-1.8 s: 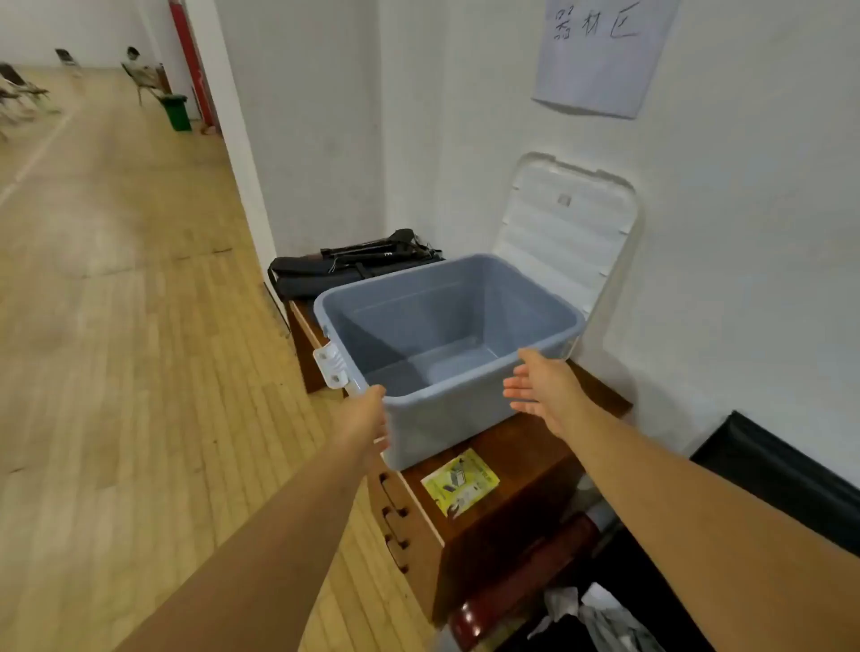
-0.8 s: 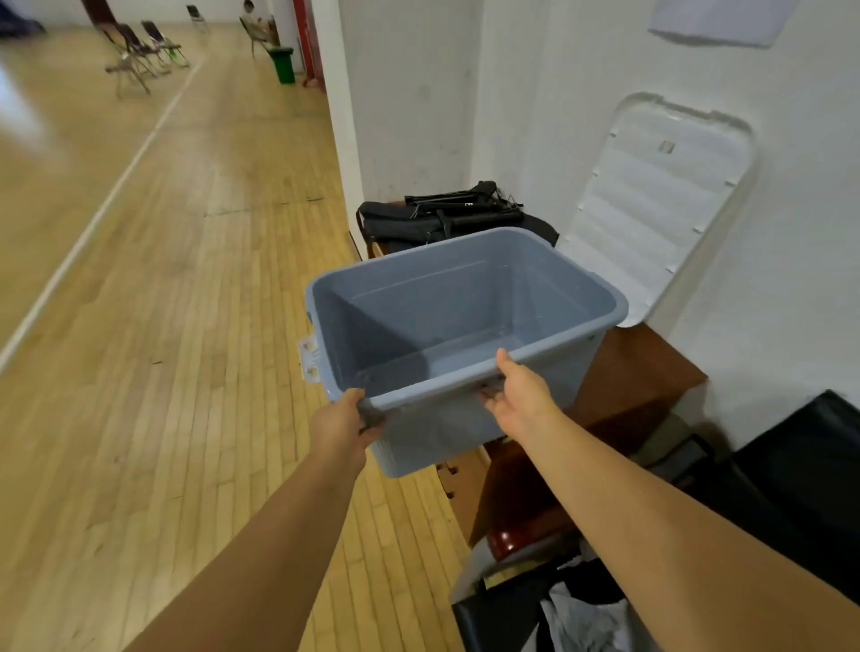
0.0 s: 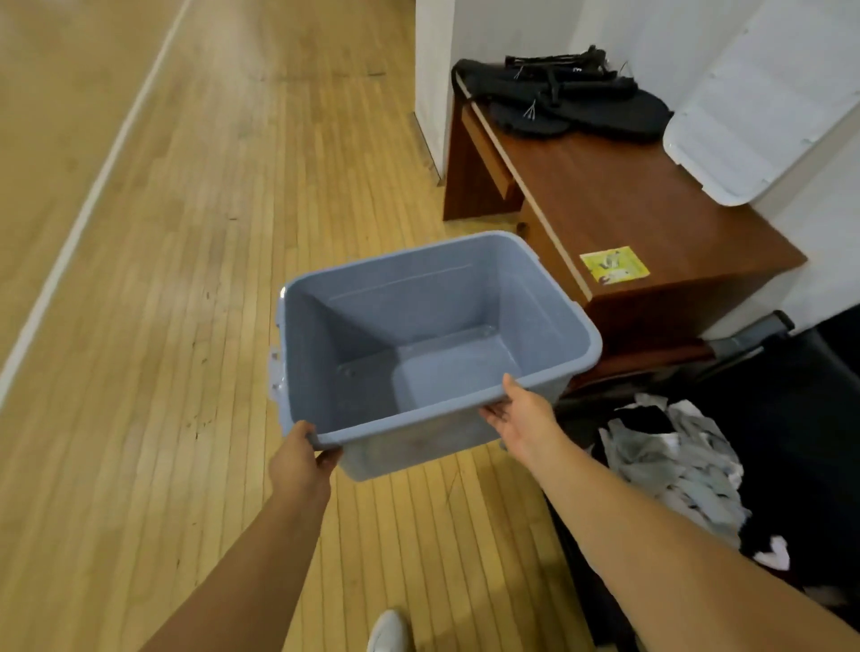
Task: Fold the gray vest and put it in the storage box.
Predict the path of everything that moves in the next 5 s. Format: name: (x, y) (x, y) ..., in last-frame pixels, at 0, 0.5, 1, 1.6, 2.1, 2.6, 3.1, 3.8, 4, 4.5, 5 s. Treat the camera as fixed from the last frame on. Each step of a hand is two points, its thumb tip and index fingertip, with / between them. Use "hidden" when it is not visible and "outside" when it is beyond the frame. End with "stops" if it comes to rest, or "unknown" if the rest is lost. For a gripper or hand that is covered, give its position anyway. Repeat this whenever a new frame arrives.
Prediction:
blue-gray plastic storage box: (430, 350) (422, 508) (425, 533) (442, 570) (442, 570) (442, 570) hidden hidden hidden hidden hidden
left hand: (320, 433)/(318, 431) (377, 577)/(368, 585) (399, 616)/(402, 618) (402, 639)/(403, 643) (509, 483)/(509, 489) (842, 613)/(840, 622) outside outside outside outside outside
right hand: (501, 379)/(495, 382) (478, 542)/(470, 545) (469, 597)/(464, 593) (469, 632)/(466, 650) (552, 500)/(549, 520) outside outside outside outside outside outside

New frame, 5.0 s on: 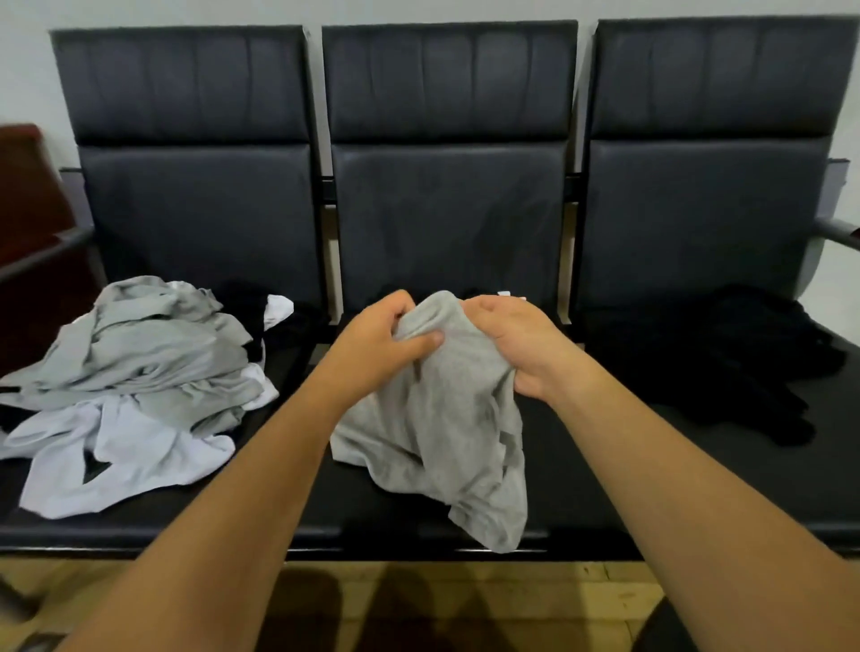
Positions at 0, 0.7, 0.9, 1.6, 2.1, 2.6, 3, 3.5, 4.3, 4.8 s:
gray vest: (443, 397) (406, 376) (414, 412) (436, 406) (464, 295) (513, 298) (497, 288) (486, 308) (524, 341) (530, 357)
left hand: (443, 339)/(410, 337) (335, 295)/(353, 290) (383, 335)/(370, 334) (376, 334)/(382, 324) (432, 207)/(419, 218) (364, 88)/(384, 118) (316, 17)/(328, 77) (313, 172)/(307, 191) (410, 134)/(451, 237) (456, 303)/(470, 305)
right hand: (453, 313)/(444, 325) (542, 262)/(529, 274) (483, 318)/(493, 304) (500, 336)/(520, 326) (509, 140)/(531, 146) (564, 173)/(560, 156) (537, 132)/(522, 131) (583, 183)/(575, 173) (456, 122)/(457, 140) (542, 142)/(538, 153)

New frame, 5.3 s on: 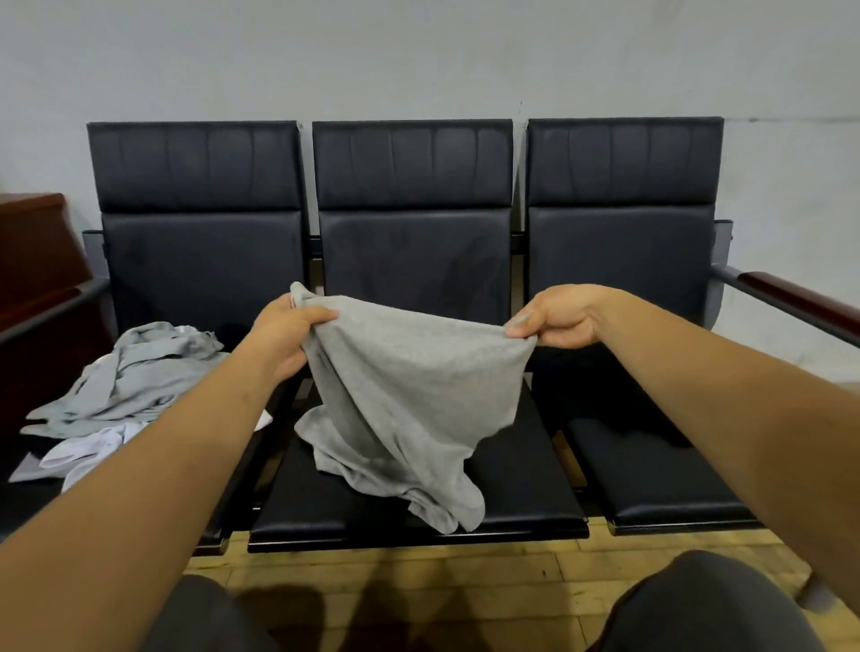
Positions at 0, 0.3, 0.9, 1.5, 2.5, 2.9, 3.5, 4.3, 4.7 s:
gray vest: (417, 390) (416, 373) (409, 399) (418, 321) (405, 330) (403, 377) (399, 211) (400, 409) (405, 423)
left hand: (337, 313)/(332, 304) (291, 293)/(294, 304) (297, 319)/(297, 324) (319, 209)/(322, 208) (258, 223)/(261, 226) (268, 247)/(272, 243) (265, 132)/(252, 126) (273, 483)/(275, 480) (311, 472)/(288, 482)
right hand: (511, 335)/(502, 337) (523, 297)/(524, 295) (517, 335)/(532, 337) (485, 221)/(485, 213) (524, 211)/(524, 202) (516, 271)/(514, 260) (532, 140)/(529, 140) (525, 446)/(523, 447) (499, 461)/(519, 463)

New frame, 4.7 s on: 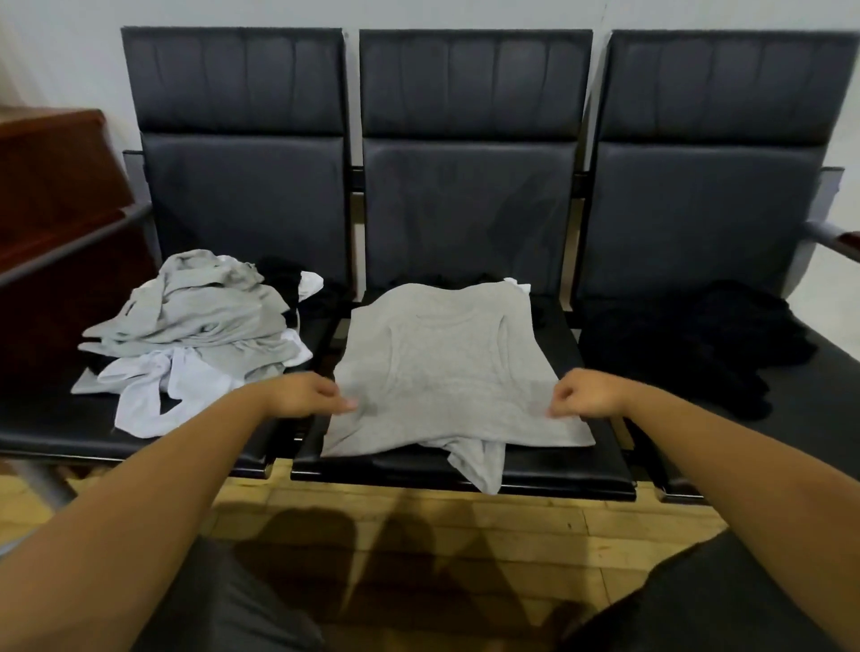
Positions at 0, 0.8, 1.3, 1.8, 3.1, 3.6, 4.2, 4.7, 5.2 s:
gray vest: (450, 370) (449, 404) (447, 391) (446, 383) (456, 388) (450, 395) stops
left hand: (354, 410)/(330, 418) (368, 316)/(354, 326) (351, 291)/(355, 294) (365, 269)/(364, 269) (354, 371)/(343, 378) (334, 433)/(338, 429) (345, 437)/(343, 439) (352, 419)/(351, 419) (360, 456)/(360, 447)
right hand: (547, 417)/(568, 421) (505, 291)/(517, 298) (518, 276)/(526, 275) (517, 268)/(517, 263) (575, 409)/(575, 401) (588, 427)/(580, 421) (597, 420)/(589, 423) (603, 430)/(591, 443) (575, 445)/(576, 439)

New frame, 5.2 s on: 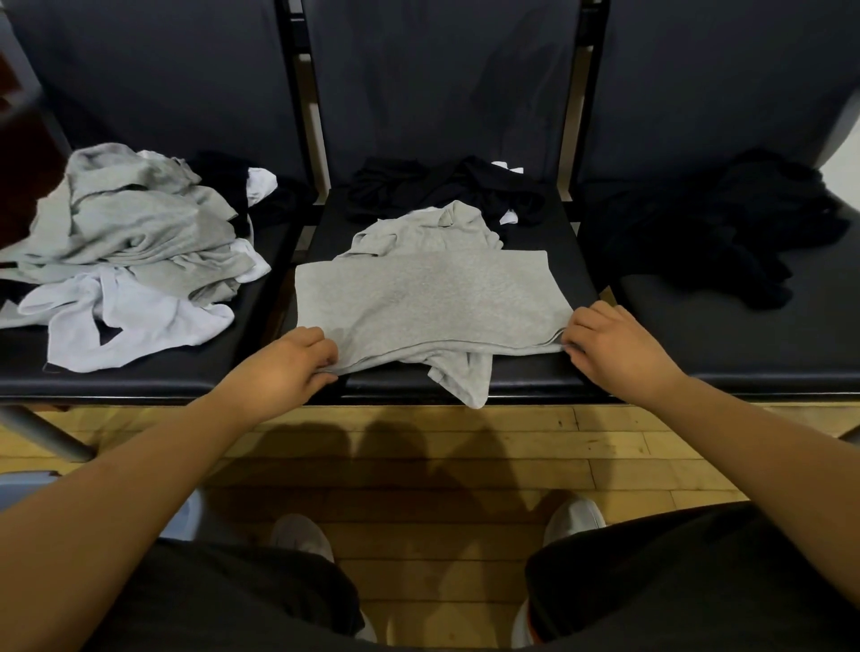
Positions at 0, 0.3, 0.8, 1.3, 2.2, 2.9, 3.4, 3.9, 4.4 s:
gray vest: (433, 304) (434, 297) (428, 302) (430, 303) (490, 289) (510, 303) (510, 301) (458, 205) (108, 240)
left hand: (329, 377)/(328, 367) (303, 333)/(302, 325) (267, 319)/(294, 321) (289, 297)/(295, 309) (495, 222)/(498, 214) (472, 287)/(432, 278) (489, 246)/(493, 260) (402, 157)/(426, 165) (65, 202)/(105, 206)
right hand: (569, 349)/(570, 343) (587, 300)/(592, 301) (576, 347)/(566, 345) (500, 332)/(510, 302) (542, 259)/(518, 279) (556, 286)/(552, 286) (556, 274)/(555, 286) (535, 156)/(481, 185) (184, 187)/(212, 157)

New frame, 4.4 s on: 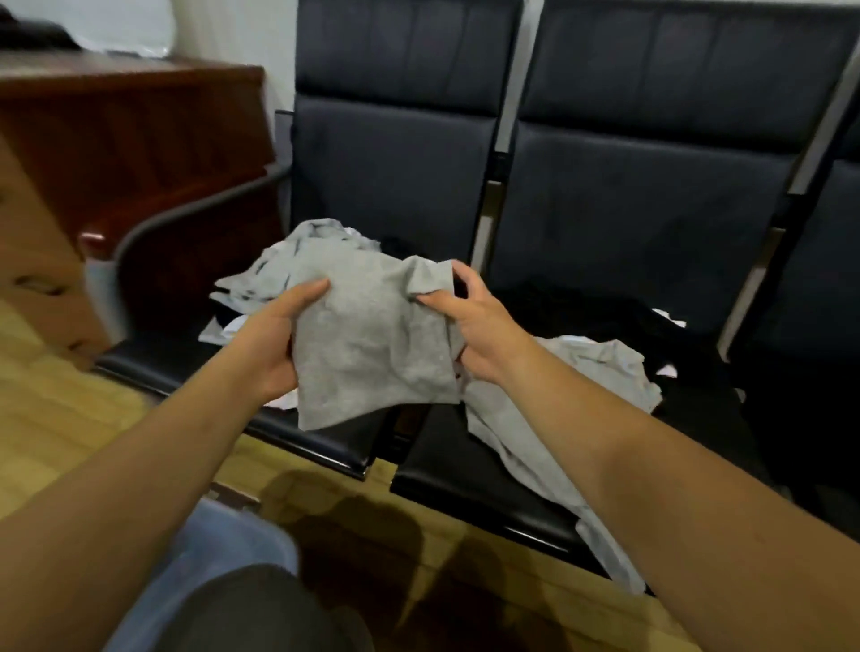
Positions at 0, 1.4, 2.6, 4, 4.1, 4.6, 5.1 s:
gray vest: (374, 333) outside outside hidden hidden hidden hidden
gray vest: (571, 417) (571, 417) (571, 417) (563, 431) (570, 434) (625, 448) (623, 403)
left hand: (332, 284)/(349, 288) outside (142, 379)/(149, 381) (474, 399)/(468, 392) (485, 378)/(481, 384) (575, 322)/(574, 331) (490, 281)/(503, 285)
right hand: (418, 290)/(435, 265) (176, 572)/(192, 559) (242, 328)/(246, 335) (529, 410)/(525, 415) (535, 397)/(530, 402) (549, 374)/(547, 375) (632, 334)/(627, 341)

